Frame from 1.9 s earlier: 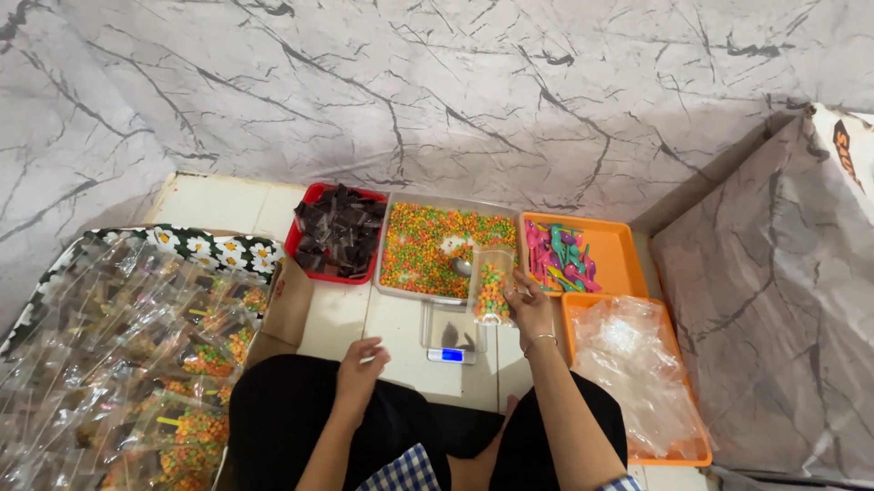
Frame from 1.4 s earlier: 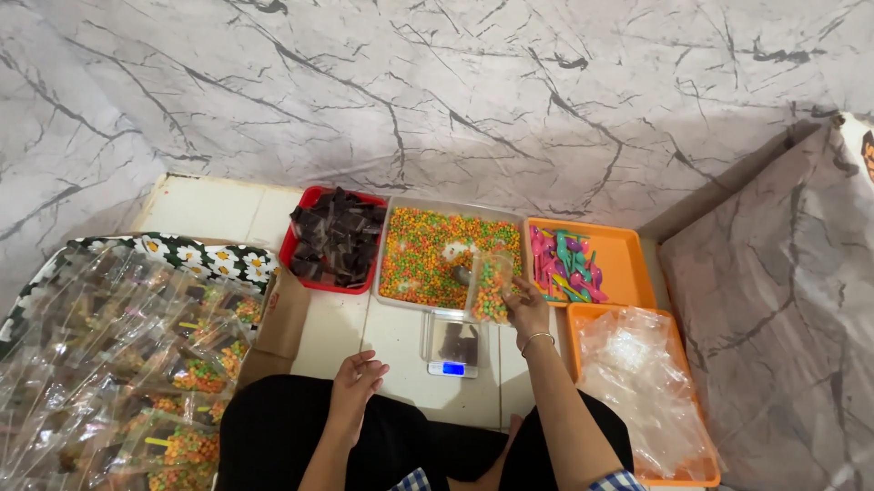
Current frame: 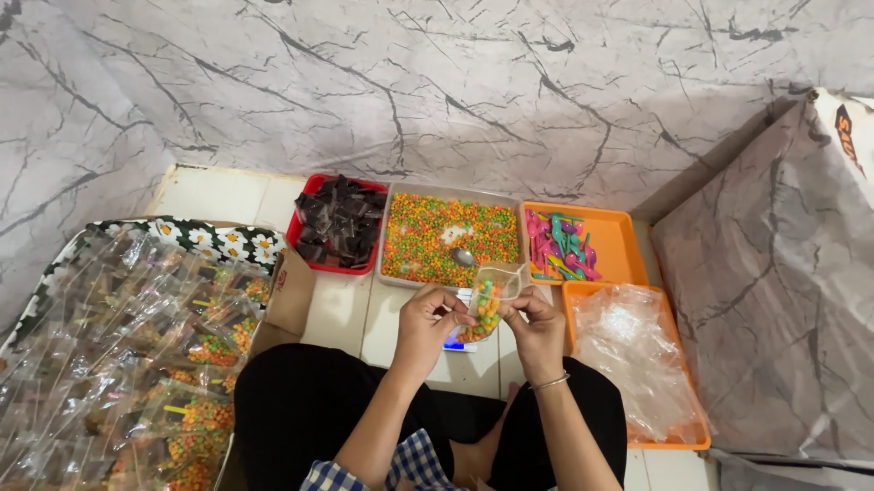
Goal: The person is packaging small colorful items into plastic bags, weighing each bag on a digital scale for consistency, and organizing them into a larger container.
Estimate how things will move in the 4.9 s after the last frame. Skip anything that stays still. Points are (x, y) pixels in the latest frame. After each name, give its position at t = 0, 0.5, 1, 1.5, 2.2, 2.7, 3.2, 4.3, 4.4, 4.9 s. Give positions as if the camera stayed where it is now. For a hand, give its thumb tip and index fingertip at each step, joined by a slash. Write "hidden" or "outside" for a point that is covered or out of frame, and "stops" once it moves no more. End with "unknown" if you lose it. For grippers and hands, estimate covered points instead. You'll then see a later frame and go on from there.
clear bag of colorful candy: (486, 303) (476, 315) (455, 302) (439, 312) (438, 315) (438, 315) (434, 302) (355, 299) stops
left hand: (480, 317)/(467, 315) (473, 332)/(443, 281) (431, 298)/(431, 301) (416, 311)/(415, 312) (379, 312)/(386, 319) (415, 319)/(404, 318) (422, 309)/(418, 309) (376, 314)/(344, 281) (368, 307)/(342, 285) (365, 301)/(349, 275)
right hand: (496, 308)/(501, 308) (495, 319)/(499, 318) (544, 335)/(551, 323) (548, 365)/(553, 356) (553, 367)/(558, 361) (555, 367)/(560, 361) (547, 362)/(552, 357) (390, 309)/(357, 290) (392, 286)/(366, 274) (368, 265)/(356, 261)

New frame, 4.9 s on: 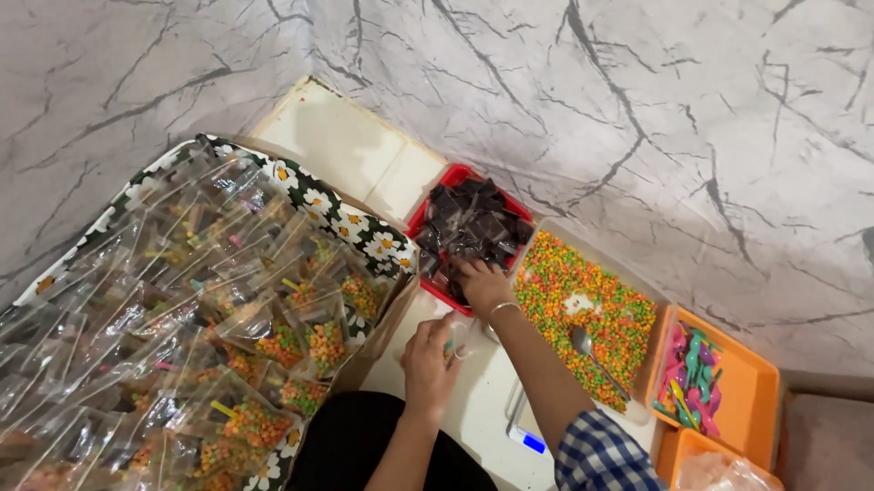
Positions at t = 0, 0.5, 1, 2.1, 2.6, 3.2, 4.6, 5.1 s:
clear bag of colorful candy: (455, 341) (462, 342) (485, 389) outside outside outside outside outside
small dark chocolate sachet: (462, 277) (484, 284) (528, 393) outside outside hidden hidden hidden
left hand: (458, 354)/(456, 315) (468, 363)/(453, 309) (504, 408)/(495, 343) outside outside outside outside outside
right hand: (469, 290)/(457, 275) (500, 287)/(497, 279) (532, 401)/(541, 383) outside outside outside outside outside

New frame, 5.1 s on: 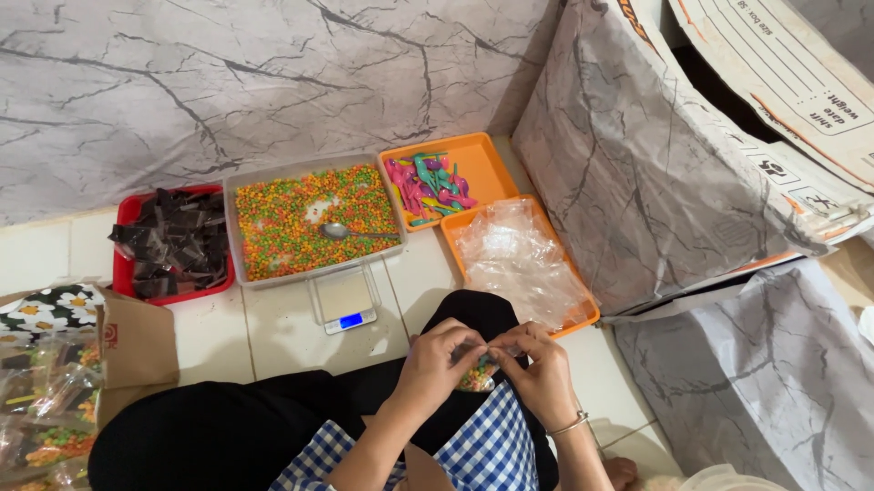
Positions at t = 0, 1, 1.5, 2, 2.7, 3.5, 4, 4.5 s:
clear bag of colorful candy: (479, 370) (251, 368) (96, 478) (74, 450) hidden hidden hidden hidden
clear plastic bag: hidden hidden hidden hidden hidden (580, 298) (596, 259) (452, 347)
left hand: (482, 354)/(478, 351) (222, 377)/(223, 371) outside (65, 474)/(27, 481) (367, 391)/(363, 379) (356, 389)/(351, 377) (367, 377)/(366, 361) (459, 327)/(383, 284)

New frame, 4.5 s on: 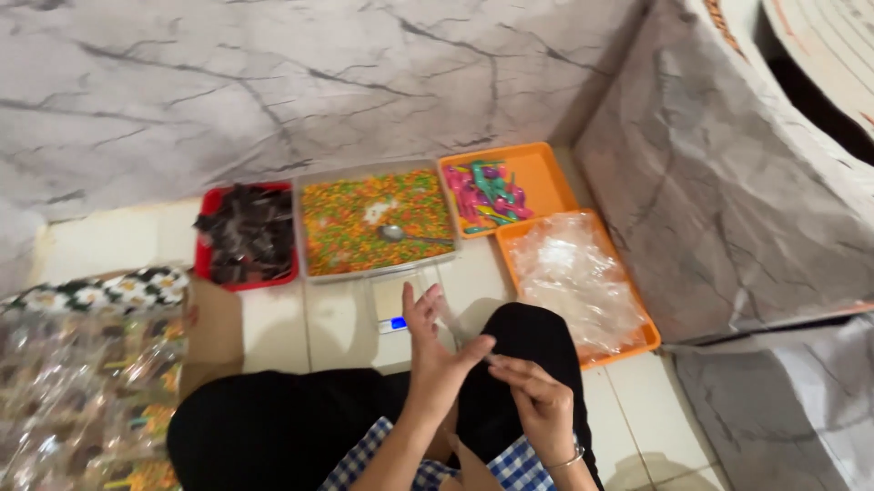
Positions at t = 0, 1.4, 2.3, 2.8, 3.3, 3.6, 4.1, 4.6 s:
clear plastic bag: (478, 357) (465, 320) (460, 256) (454, 261) (443, 254) (407, 262) (348, 268) (331, 242)
small pink plastic spoon: hidden hidden hidden (472, 202) (470, 223) (433, 225) (343, 275) hidden
metal spoon: (412, 237) (412, 237) (412, 237) (412, 237) (412, 237) (412, 237) (411, 244) (427, 251)
left hand: (487, 340)/(413, 287) (458, 357)/(445, 269) (468, 277)/(454, 239) (466, 280)/(452, 245) (457, 271)/(435, 236) (419, 276)/(396, 245) (361, 280)/(343, 251) (350, 255)/(317, 227)
right hand: (510, 383)/(493, 372) (487, 330)/(489, 318) (475, 246)/(467, 230) (471, 226)/(462, 209) (507, 232)/(494, 223) (469, 238)/(458, 228) (433, 259)/(435, 255) (446, 262)/(450, 254)

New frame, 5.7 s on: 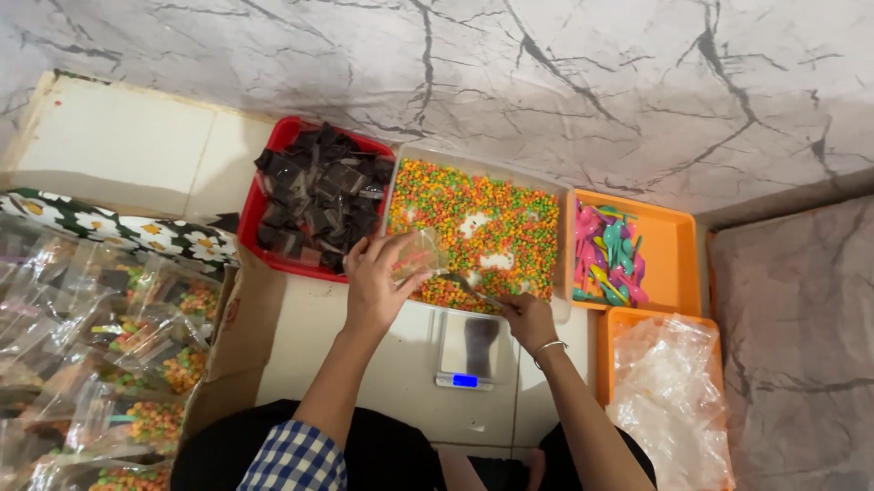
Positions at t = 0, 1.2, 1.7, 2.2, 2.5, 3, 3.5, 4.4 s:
clear plastic bag: (417, 256) (433, 264) (431, 259) (397, 223) (386, 217) (391, 220) (409, 242) (433, 262)
small pink plastic spoon: (410, 263) hidden hidden (401, 228) (386, 222) (393, 223) (402, 249) hidden
metal spoon: (474, 291) (496, 271) (470, 256) (488, 202) (447, 183) (444, 261) (459, 283) (485, 251)
left hand: (435, 278)/(416, 235) (438, 288)/(428, 247) (445, 278)/(424, 233) (416, 241)/(382, 204) (405, 234)/(369, 197) (411, 238)/(378, 194) (427, 263)/(408, 220) (438, 282)/(426, 236)
right hand: (504, 309)/(499, 300) (529, 287)/(521, 276) (491, 274)/(489, 259) (518, 219)/(514, 209) (477, 195)/(470, 188) (471, 259)/(464, 258) (480, 275)/(474, 277) (517, 255)/(502, 247)

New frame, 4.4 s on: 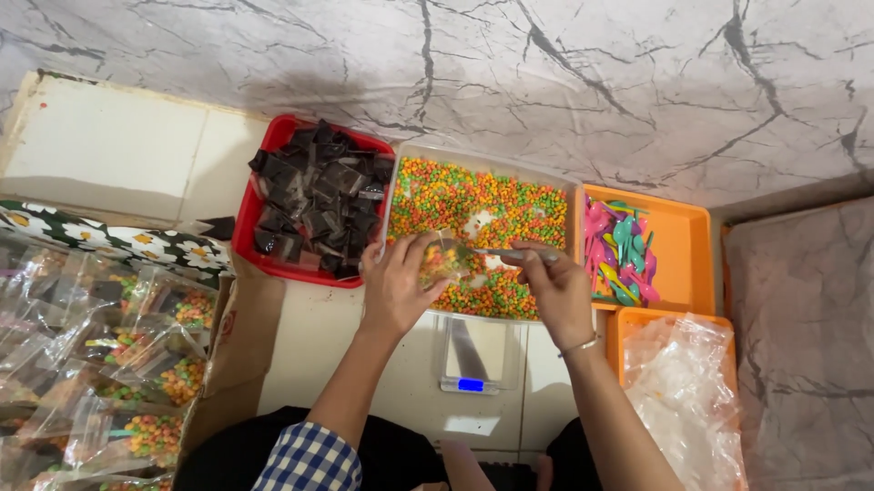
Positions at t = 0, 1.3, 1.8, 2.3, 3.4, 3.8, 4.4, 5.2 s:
clear plastic bag: (441, 262) (424, 242) (436, 253) (419, 242) (390, 223) (397, 230) (430, 251) (434, 256)
small pink plastic spoon: hidden hidden (430, 255) (424, 240) (395, 220) (402, 225) (424, 253) hidden
metal spoon: (496, 252) (480, 278) (521, 250) (516, 216) (452, 250) (458, 282) (509, 273) (481, 244)
left hand: (447, 283)/(434, 236) (438, 264)/(418, 218) (442, 278)/(431, 231) (431, 259)/(407, 220) (412, 236)/(372, 201) (415, 243)/(377, 207) (439, 273)/(428, 226) (442, 276)/(429, 230)
right hand: (529, 256)/(514, 247) (508, 276)/(504, 274) (568, 253)/(556, 248) (563, 249)/(557, 233) (481, 251)/(468, 245) (486, 279)/(476, 278) (552, 270)/(542, 270) (531, 250)/(512, 239)

